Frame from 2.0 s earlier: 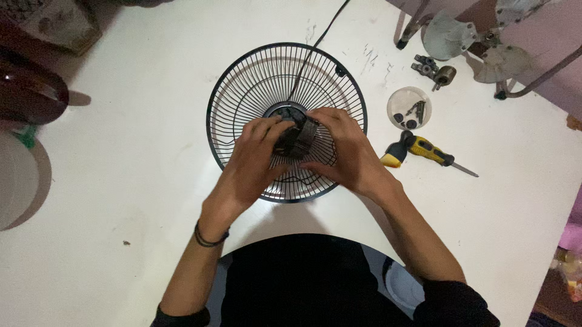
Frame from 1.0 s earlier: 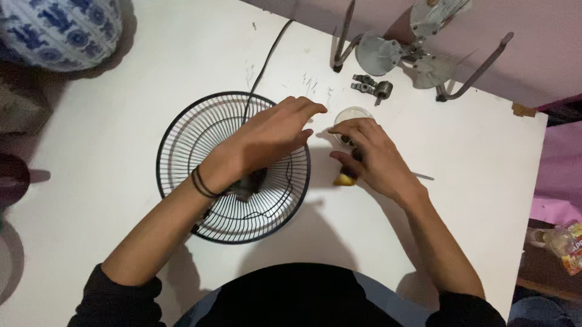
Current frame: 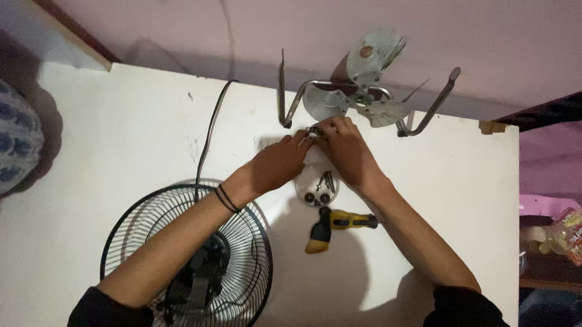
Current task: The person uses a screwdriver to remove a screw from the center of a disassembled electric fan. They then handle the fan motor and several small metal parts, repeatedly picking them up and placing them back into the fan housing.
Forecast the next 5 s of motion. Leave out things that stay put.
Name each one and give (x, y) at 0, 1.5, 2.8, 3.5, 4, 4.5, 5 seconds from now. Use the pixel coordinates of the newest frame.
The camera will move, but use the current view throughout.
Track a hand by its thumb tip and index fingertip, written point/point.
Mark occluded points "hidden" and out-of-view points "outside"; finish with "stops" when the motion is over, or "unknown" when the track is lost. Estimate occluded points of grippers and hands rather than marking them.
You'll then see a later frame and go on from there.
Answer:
small metal bearing bracket: hidden (309, 132) (262, 213) (207, 256) (187, 275) (185, 278) (190, 280)
left hand: (299, 169)/(310, 140) (301, 146)/(307, 121) (246, 258)/(243, 231) (175, 322)/(173, 302) outside/(146, 321) outside/(148, 311) outside/(156, 307)
right hand: (319, 141)/(318, 129) (330, 132)/(321, 112) (259, 242)/(253, 223) (203, 297)/(192, 280) (173, 301)/(171, 291) (166, 307)/(160, 299) (168, 313)/(160, 301)

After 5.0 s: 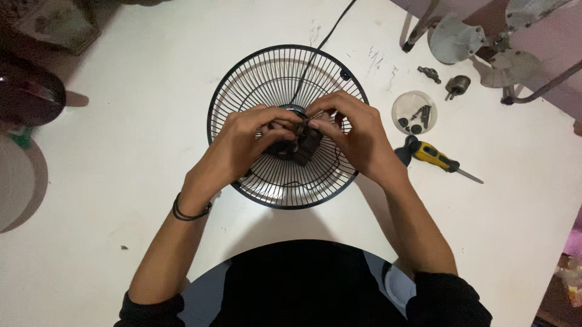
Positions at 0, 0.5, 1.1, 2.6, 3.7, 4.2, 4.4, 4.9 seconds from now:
small metal bearing bracket: (299, 130) (291, 131) (287, 134) (320, 114) (415, 92) hidden hidden hidden
left hand: (290, 138)/(300, 118) (287, 140)/(297, 121) (288, 144)/(299, 127) (324, 130)/(329, 112) (419, 76)/(417, 75) (410, 79)/(418, 76) (447, 68)/(465, 61) (474, 70)/(491, 58)
right hand: (310, 127)/(309, 112) (326, 145)/(323, 117) (309, 174)/(319, 119) (343, 145)/(355, 102) (453, 103)/(456, 88) (497, 83)/(499, 71) (503, 81)/(509, 71) (506, 73)/(515, 58)

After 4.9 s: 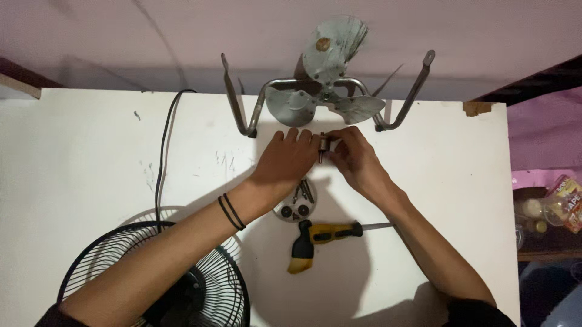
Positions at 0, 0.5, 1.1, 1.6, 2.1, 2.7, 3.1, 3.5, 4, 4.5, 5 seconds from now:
cylindrical metal rotor with shaft: (325, 144) (325, 144) (308, 175) (265, 235) (219, 297) (184, 314) (161, 313) (157, 308) (165, 312) (179, 314) (181, 314)
left hand: (302, 158)/(309, 142) (306, 150)/(312, 137) (293, 207)/(293, 183) (216, 318)/(226, 285) outside outside outside outside outside outside outside
right hand: (327, 154)/(327, 136) (332, 150)/(331, 137) (312, 202)/(307, 176) (262, 282)/(243, 259) outside outside outside outside outside outside outside

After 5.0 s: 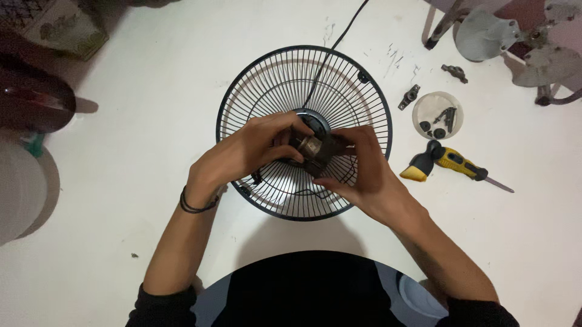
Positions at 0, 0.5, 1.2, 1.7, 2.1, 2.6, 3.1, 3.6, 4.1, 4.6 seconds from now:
cylindrical metal rotor with shaft: (310, 146) (311, 152) (313, 150) (313, 151) (313, 151) (315, 153) (316, 155) (316, 154) (321, 150) (321, 150)
left hand: (301, 161)/(306, 138) (304, 166)/(312, 144) (298, 151)/(304, 144) (301, 148)/(304, 145) (304, 152)/(305, 150) (307, 153)/(310, 151) (307, 155)/(312, 149) (303, 151)/(313, 141) (335, 127)/(335, 117) (441, 91)/(441, 84)
right hand: (317, 185)/(338, 133) (316, 188)/(334, 136) (316, 188)/(336, 134) (314, 188)/(334, 134) (315, 188)/(335, 135) (315, 187)/(336, 135) (316, 189)/(337, 135) (317, 193)/(338, 133) (382, 169)/(395, 126) (454, 123)/(456, 107)

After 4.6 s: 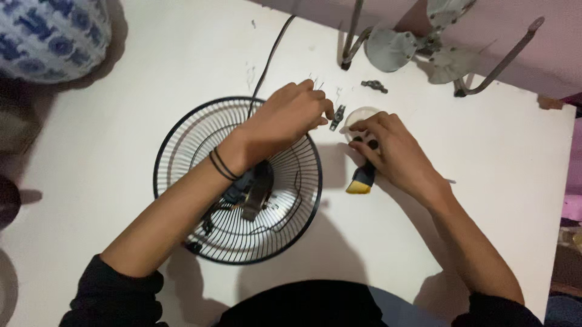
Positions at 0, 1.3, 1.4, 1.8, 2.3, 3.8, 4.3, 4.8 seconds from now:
small metal bearing bracket: (337, 117) hidden hidden hidden (326, 117) (224, 180) (239, 192) (246, 192)
left hand: (326, 125)/(326, 117) (330, 108)/(341, 98) (329, 110)/(342, 98) (330, 109)/(342, 96) (319, 108)/(330, 99) (209, 201)/(219, 184) (211, 206)/(221, 190) (218, 205)/(226, 191)
right hand: (353, 147)/(354, 131) (348, 137)/(359, 96) (348, 136)/(358, 95) (348, 136)/(359, 94) (344, 129)/(352, 95) (248, 231)/(250, 180) (242, 238)/(250, 183) (242, 237)/(246, 182)

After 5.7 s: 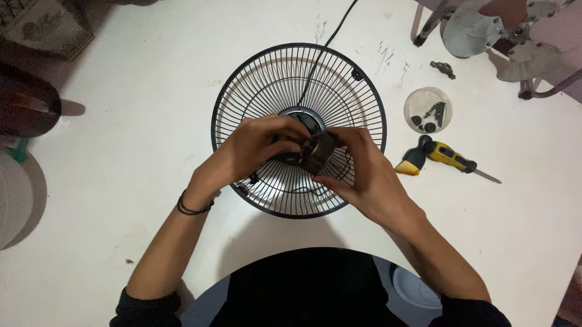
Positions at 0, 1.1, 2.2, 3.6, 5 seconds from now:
right hand: (316, 184)/(330, 132) (314, 183)/(329, 129) (328, 170)/(331, 132) (329, 158)/(315, 123) (330, 164)/(323, 123)

